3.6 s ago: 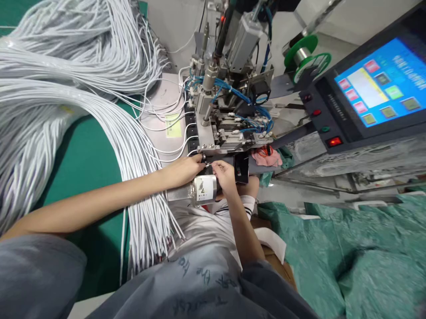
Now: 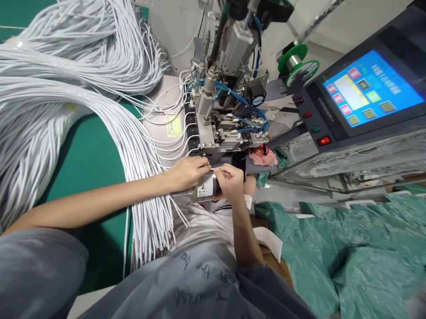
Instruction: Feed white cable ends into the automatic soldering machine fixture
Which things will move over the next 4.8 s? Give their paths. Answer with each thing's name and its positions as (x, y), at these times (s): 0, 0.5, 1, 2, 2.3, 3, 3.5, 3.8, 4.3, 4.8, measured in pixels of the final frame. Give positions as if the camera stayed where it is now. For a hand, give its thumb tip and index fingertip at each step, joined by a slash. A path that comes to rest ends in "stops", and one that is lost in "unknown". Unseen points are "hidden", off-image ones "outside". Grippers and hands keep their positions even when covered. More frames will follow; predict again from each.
white cable: (212, 169) (209, 163) (206, 164) (204, 164) (196, 153) (186, 156) stops
white cable: hidden hidden hidden hidden hidden (175, 212) (177, 200) (177, 202) (202, 192) (216, 175)
left hand: (204, 170)/(207, 171) (204, 165)/(202, 168) (201, 165)/(205, 166) (193, 165)/(194, 167) (185, 157)/(187, 160) (205, 164)/(200, 168) (214, 188)/(214, 190) (213, 188)/(215, 188) (214, 178)/(220, 175) (212, 175)/(216, 177)
right hand: (215, 169)/(215, 180) (216, 162)/(213, 164) (211, 161)/(211, 164) (209, 159)/(211, 166) (213, 174)/(209, 180) (173, 202)/(171, 212) (179, 205)/(177, 204) (177, 207)/(175, 207) (213, 181)/(220, 174) (219, 174)/(217, 173)

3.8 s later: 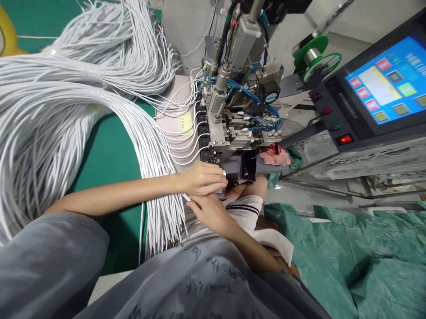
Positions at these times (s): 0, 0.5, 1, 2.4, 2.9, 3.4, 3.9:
white cable: (188, 198) (213, 187) (229, 171) (227, 169) (219, 159) stops
left hand: (224, 185)/(225, 186) (225, 176)/(231, 173) (223, 173)/(227, 174) (226, 172)/(223, 176) (211, 163)/(209, 166) (213, 164)/(218, 162) (209, 164)/(218, 161)
right hand: (188, 202)/(186, 203) (224, 178)/(230, 172) (230, 171)/(228, 170) (230, 166)/(225, 174) (224, 159)/(222, 161) stops

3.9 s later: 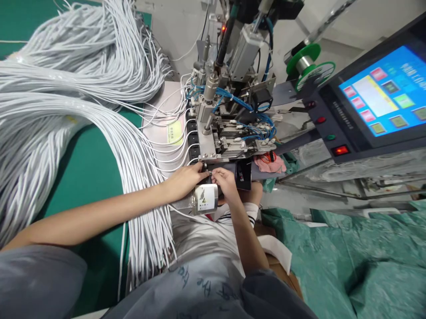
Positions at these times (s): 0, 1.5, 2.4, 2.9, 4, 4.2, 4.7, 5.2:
white cable: (208, 173) (185, 167) stops
white cable: hidden (206, 209) (214, 202) (213, 202) (208, 176) (207, 177) (206, 176) (204, 179)
left hand: (199, 177)/(209, 173) (219, 203)/(225, 193) (217, 192)/(211, 200) (216, 196)/(212, 201) (201, 177)/(206, 176) (198, 179)/(210, 173) (195, 177)/(207, 173) (191, 177)/(191, 180)
right hand: (212, 172)/(212, 174) (203, 210)/(201, 213) (220, 190)/(215, 189) (219, 187)/(214, 193) (214, 173)/(212, 174) (213, 172)/(212, 175) (213, 169)/(212, 176) (211, 169)/(214, 177)

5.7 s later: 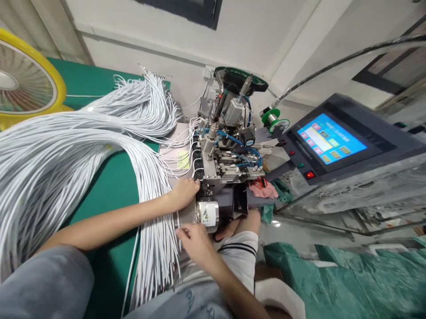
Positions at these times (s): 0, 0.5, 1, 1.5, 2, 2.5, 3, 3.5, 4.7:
white cable: (178, 226) (206, 220) (218, 198) (217, 200) (217, 198) (218, 198) (217, 196) (212, 191) (209, 191)
left hand: (192, 186)/(197, 181) (220, 207)/(225, 204) (216, 199)/(219, 202) (214, 200)/(217, 206) (214, 199)/(217, 203) (216, 201)/(217, 204) (214, 198)/(217, 201) (204, 195)/(206, 194) (201, 195)/(207, 192)
right hand: (180, 229)/(179, 239) (204, 223)/(199, 227) (222, 198)/(221, 196) (219, 199)/(216, 201) (218, 198)/(215, 202) (220, 196)/(216, 202) (220, 194)/(218, 203) (215, 192)/(214, 193) (211, 189)/(212, 195)

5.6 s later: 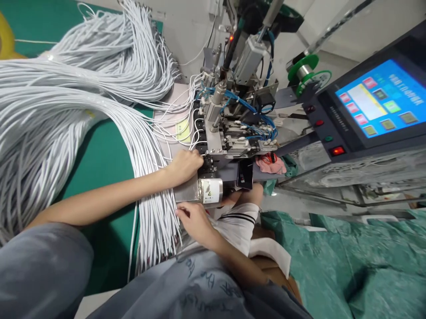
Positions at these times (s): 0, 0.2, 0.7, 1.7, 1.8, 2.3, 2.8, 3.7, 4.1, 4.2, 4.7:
white cable: (199, 155) (194, 146) (194, 146) (194, 146) (194, 146) (194, 146) hidden hidden hidden hidden hidden
white cable: (177, 210) (180, 205) (220, 173) (215, 170) (216, 170) (215, 169) (216, 167) (215, 169) (214, 169) (214, 169) (209, 169)
left hand: (196, 159)/(195, 162) (213, 175)/(208, 177) (218, 171)/(223, 173) (215, 171)/(211, 174) (215, 171)/(210, 175) (215, 171)/(212, 174) (208, 170)/(206, 173) (205, 172)/(212, 170) (206, 172)/(211, 171) (206, 172)/(210, 171) (194, 170)/(195, 174)
right hand: (177, 211)/(174, 214) (181, 207)/(178, 212) (221, 172)/(225, 169) (218, 169)/(215, 170) (218, 169)/(215, 170) (221, 168)/(216, 176) (223, 169)/(220, 168) (218, 168)/(217, 170) (219, 165)/(217, 167) (218, 165)/(217, 168) (218, 165)/(217, 172)

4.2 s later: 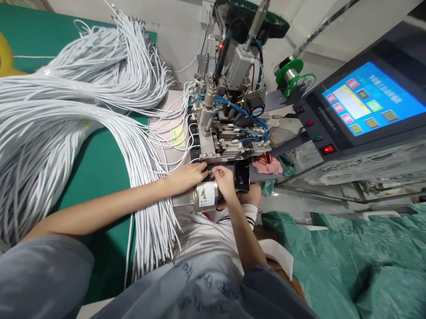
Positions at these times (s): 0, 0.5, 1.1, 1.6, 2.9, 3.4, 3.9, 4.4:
white cable: (208, 172) (204, 172) (194, 160) (186, 166) stops
small bunch of white cables: hidden (169, 112) (169, 112) (165, 111) (169, 106) (169, 106) (164, 93) (153, 99)
left hand: (200, 176)/(205, 174) (189, 174)/(189, 178) (188, 163)/(188, 166) (178, 123)/(175, 102) (181, 119)/(180, 109) (178, 117)/(171, 114) (171, 98)/(168, 95) (169, 181)/(170, 185)
right hand: (212, 168)/(212, 171) (212, 168)/(212, 175) (208, 181)/(206, 186) (205, 183)/(202, 186) (206, 183)/(203, 188) (208, 183)/(204, 188) (208, 183)/(203, 186) (205, 183)/(202, 185)

